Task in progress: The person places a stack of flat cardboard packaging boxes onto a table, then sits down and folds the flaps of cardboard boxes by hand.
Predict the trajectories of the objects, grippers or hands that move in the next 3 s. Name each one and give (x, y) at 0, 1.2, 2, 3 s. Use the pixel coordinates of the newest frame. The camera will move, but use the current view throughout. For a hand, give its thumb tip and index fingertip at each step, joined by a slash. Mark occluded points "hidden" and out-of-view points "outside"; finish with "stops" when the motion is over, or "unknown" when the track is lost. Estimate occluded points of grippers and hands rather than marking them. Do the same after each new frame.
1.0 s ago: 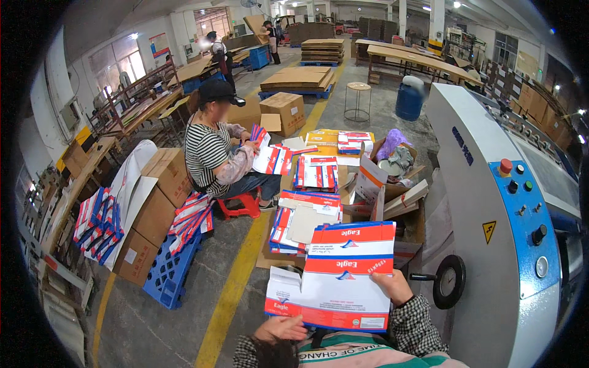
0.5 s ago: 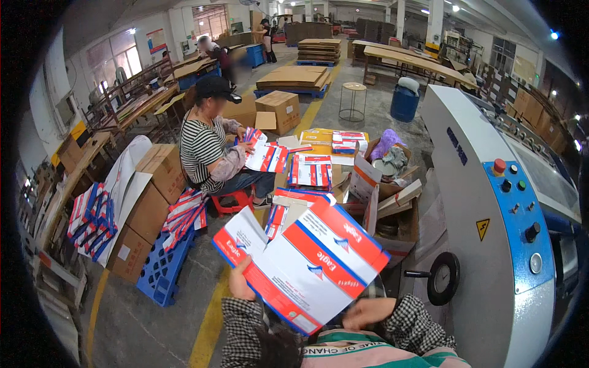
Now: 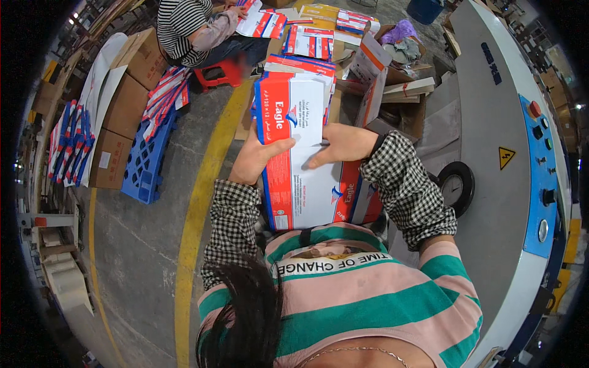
stack of flat red, white and blue Eagle boxes: (311, 166) (313, 176) (308, 181) (267, 188)
left hand: (288, 138)/(279, 119) (306, 157)/(283, 130) (295, 161)/(289, 134) (243, 188)/(227, 149)
right hand: (310, 165)/(303, 143) (314, 158)/(306, 152) (306, 191)/(290, 169) (234, 80)/(232, 111)

